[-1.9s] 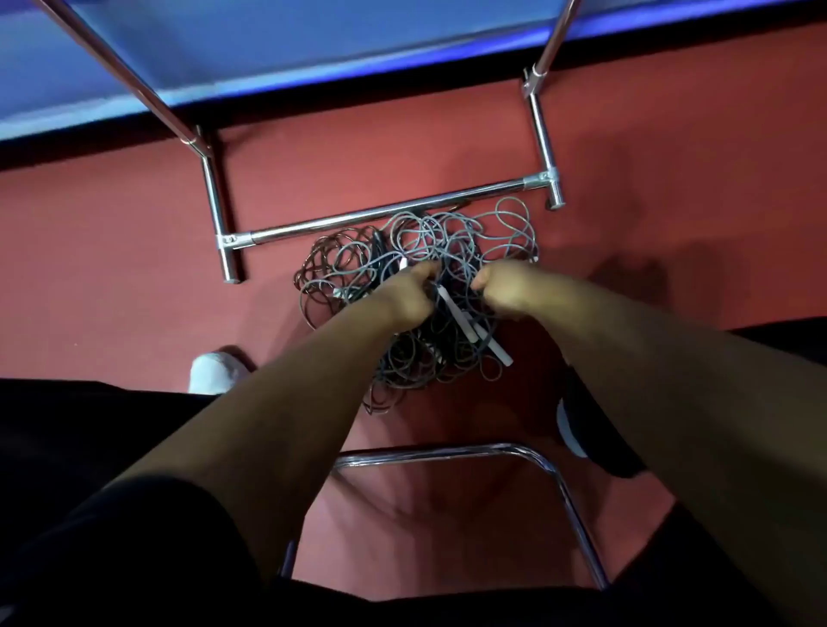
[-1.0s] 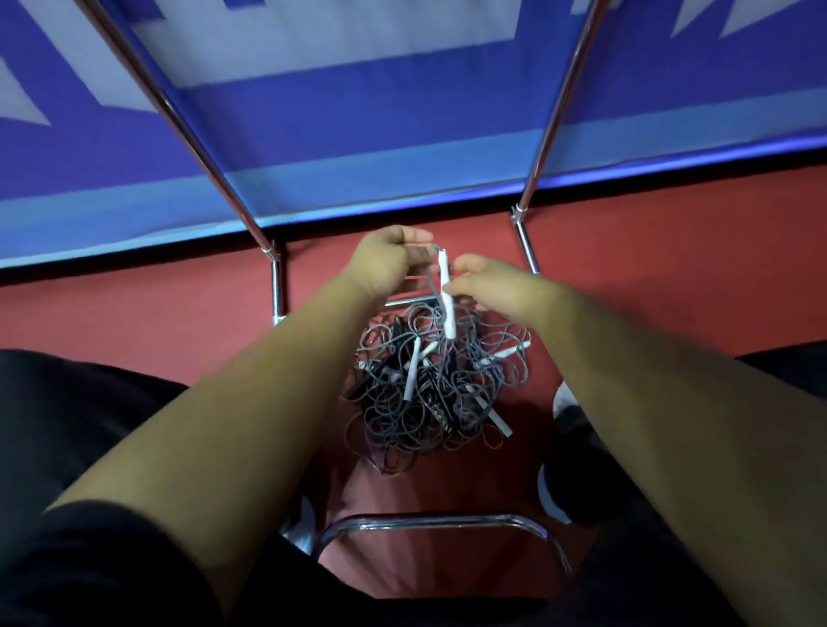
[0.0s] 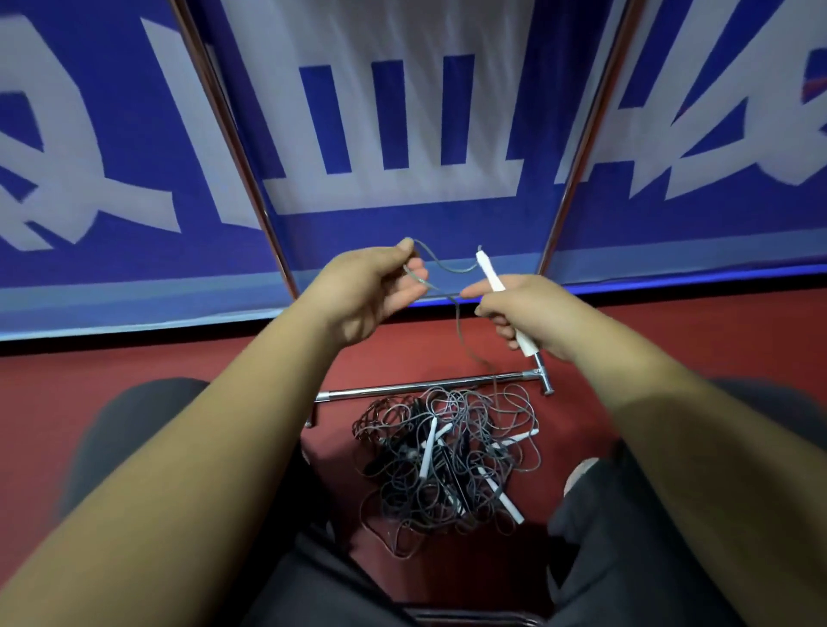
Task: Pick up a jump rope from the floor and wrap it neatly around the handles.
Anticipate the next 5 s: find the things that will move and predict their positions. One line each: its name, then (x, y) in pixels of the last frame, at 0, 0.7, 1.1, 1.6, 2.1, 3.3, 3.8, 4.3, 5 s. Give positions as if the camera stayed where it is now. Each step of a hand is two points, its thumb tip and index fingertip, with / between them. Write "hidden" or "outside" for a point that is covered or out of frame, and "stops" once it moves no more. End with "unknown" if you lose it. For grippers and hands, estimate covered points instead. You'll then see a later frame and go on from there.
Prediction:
gray jump rope with white handles: (488, 291) (499, 256) (523, 287) (493, 309) (545, 280) (487, 314) (503, 318) (506, 309) (492, 325)
left hand: (411, 247)/(416, 259) (455, 345)/(476, 338) (464, 290)/(470, 303) (414, 280)/(431, 276) (448, 383)/(460, 376) (451, 277)/(454, 282) (370, 232)/(382, 238) (387, 259)/(389, 268) (429, 271)/(433, 278)
right hand: (482, 310)/(467, 299) (475, 245)/(466, 252) (506, 282)/(505, 290) (470, 302)/(462, 310) (542, 243)/(534, 248) (470, 304)/(461, 310) (514, 315)/(506, 320) (508, 300)/(497, 293) (469, 319)/(470, 321)

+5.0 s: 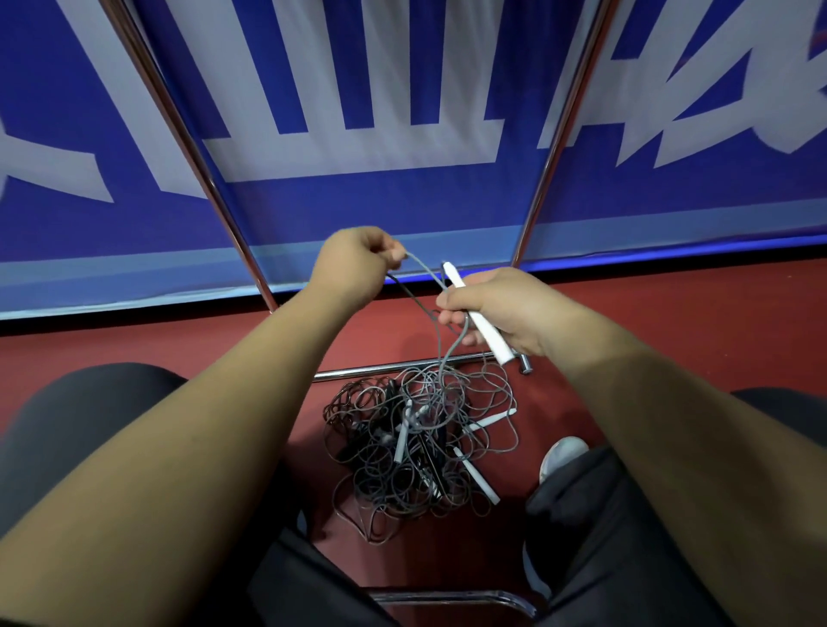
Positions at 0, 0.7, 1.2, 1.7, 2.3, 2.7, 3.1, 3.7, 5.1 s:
gray jump rope with white handles: (465, 310) (460, 312) (499, 271) (453, 319) (481, 280) (497, 274) (502, 282) (447, 315) (458, 327)
left hand: (395, 250)/(399, 257) (377, 279)/(363, 254) (413, 363)/(432, 368) (402, 219)/(407, 225) (401, 323)/(437, 319) (451, 325)/(457, 294) (436, 302)/(431, 313) (372, 216)/(386, 230) (357, 238)/(369, 241)
right hand: (439, 304)/(441, 306) (445, 290)/(440, 297) (511, 235)/(503, 236) (435, 313)/(420, 306) (469, 236)/(469, 241) (490, 228)/(488, 231) (498, 245)/(488, 246) (424, 290)/(418, 303) (444, 276)/(423, 312)

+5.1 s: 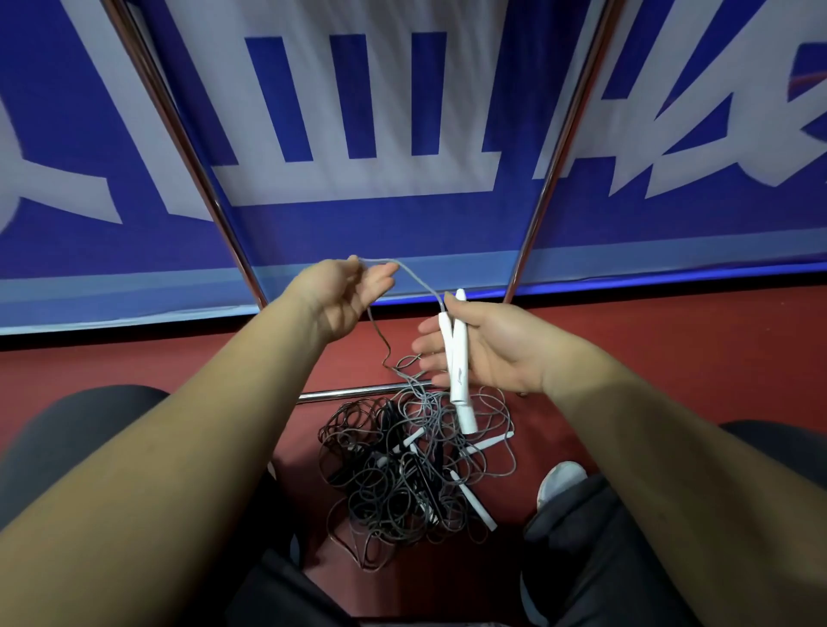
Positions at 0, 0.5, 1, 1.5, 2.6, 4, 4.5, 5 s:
gray jump rope with white handles: (455, 352) (459, 362) (453, 315) (454, 303) (461, 279) (467, 270) (422, 352) (454, 293)
left hand: (358, 263)/(370, 266) (422, 322)/(450, 286) (420, 268)/(429, 273) (422, 260)/(429, 264) (427, 221)/(419, 241) (394, 280)/(402, 282) (415, 298)/(427, 288) (416, 312)/(412, 308)
right hand: (442, 302)/(421, 337) (426, 330)/(413, 347) (425, 349)/(436, 331) (437, 323)/(446, 322) (438, 305)/(436, 282) (444, 289)/(438, 287) (420, 418)/(400, 373) (448, 331)/(452, 312)

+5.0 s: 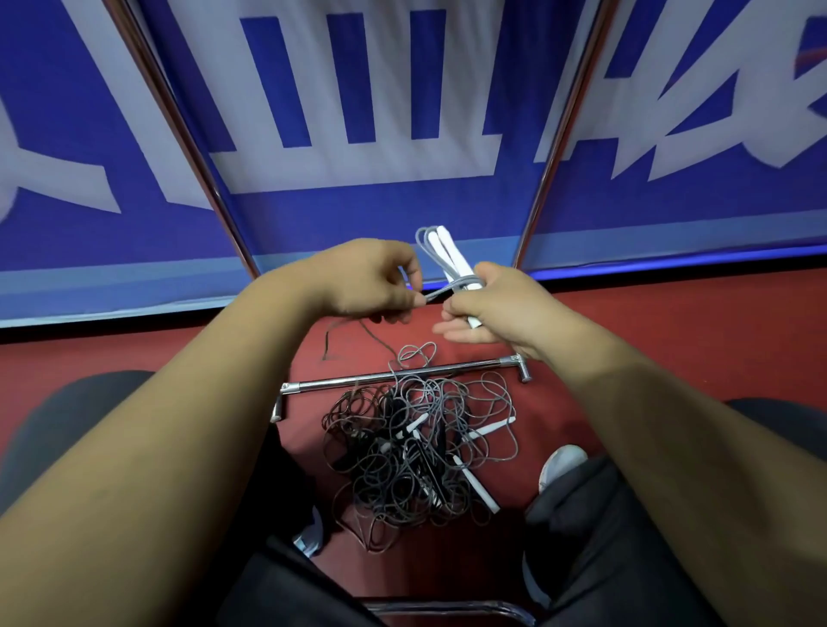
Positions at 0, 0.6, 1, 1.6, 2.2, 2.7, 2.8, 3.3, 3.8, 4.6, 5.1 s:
gray jump rope with white handles: (456, 277) (446, 271) (441, 268) (471, 260) (472, 262) (438, 287) (436, 294) (422, 341) (447, 308) (461, 268) (506, 239)
left hand: (417, 296)/(414, 291) (436, 227)/(437, 265) (433, 223)/(442, 246) (449, 266)/(441, 305) (438, 296)/(435, 317) (426, 318)/(427, 320) (419, 309)/(421, 307) (423, 304)/(430, 292) (420, 296)/(435, 290) (414, 328)/(418, 327) (409, 319)/(421, 334)
right hand: (450, 315)/(454, 296) (438, 310)/(437, 298) (420, 303)/(421, 290) (455, 282)/(450, 271) (456, 264)/(462, 271) (439, 318)/(440, 320) (444, 332)/(448, 333) (436, 384)/(428, 367) (443, 335)/(438, 322) (456, 270)/(434, 274) (501, 217)/(478, 235)

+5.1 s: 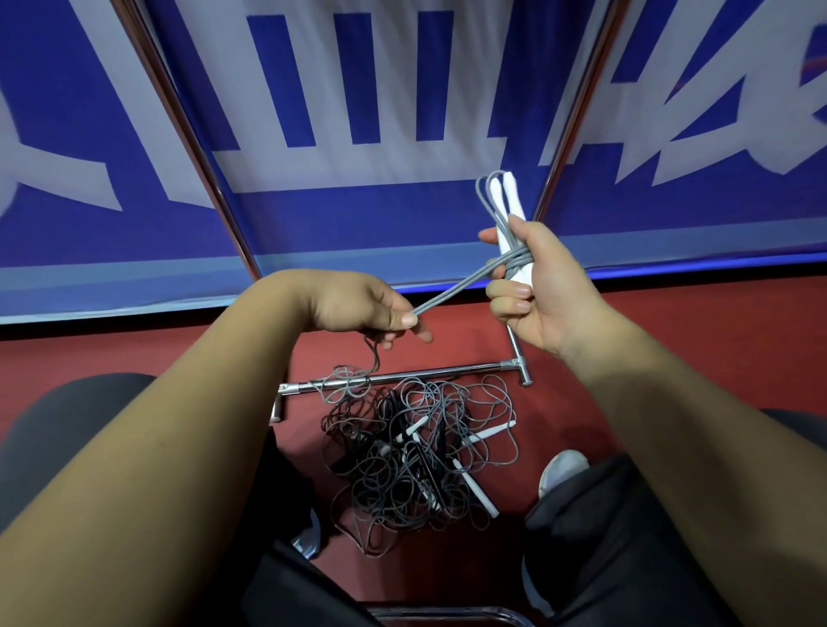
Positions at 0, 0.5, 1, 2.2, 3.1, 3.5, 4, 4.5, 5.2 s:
gray jump rope with white handles: (512, 243) (448, 288) (438, 319) (495, 250) (446, 305) (442, 316) (454, 292) (478, 271) (452, 300)
left hand: (413, 322)/(424, 337) (402, 274)/(410, 282) (427, 259)/(435, 257) (433, 257)/(440, 285) (414, 288)/(428, 296) (419, 270)/(430, 266) (408, 266)/(442, 255) (438, 291)/(426, 292) (409, 300)/(403, 303)
right hand: (507, 221)/(483, 239) (446, 289)/(419, 315) (426, 320)/(438, 345) (492, 236)/(486, 265) (452, 314)/(396, 315) (444, 326)/(436, 338) (448, 297)/(448, 304) (477, 247)/(465, 282) (452, 301)/(405, 332)

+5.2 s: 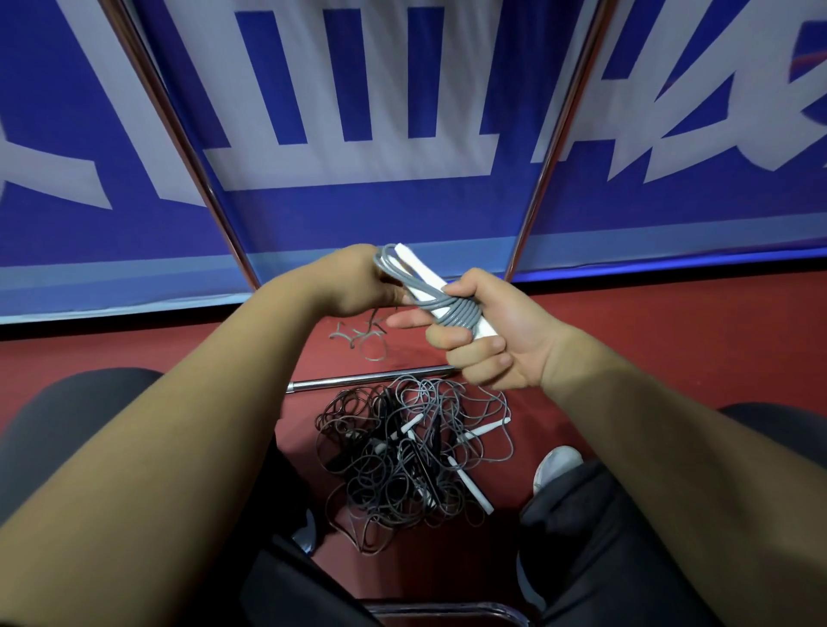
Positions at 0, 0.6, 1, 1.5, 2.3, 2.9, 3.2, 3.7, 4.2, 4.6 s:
gray jump rope with white handles: (443, 296) (432, 318) (445, 296) (464, 286) (476, 268) (464, 283) (446, 307) (441, 319) (472, 281) (479, 280)
left hand: (401, 297)/(395, 299) (419, 260)/(423, 257) (414, 256)/(430, 246) (417, 276)/(415, 278) (426, 244)/(440, 264) (415, 291)/(424, 293) (407, 284)/(417, 295) (409, 260)/(426, 255) (422, 293)/(425, 279) (431, 281)/(428, 290)
right hand: (443, 297)/(397, 329) (432, 325)/(421, 341) (441, 274)/(423, 298) (455, 261)/(449, 293) (467, 247)/(457, 279) (461, 276)/(405, 305) (440, 306)/(393, 306) (430, 318)/(423, 329) (472, 240)/(456, 286) (477, 261)/(462, 284)

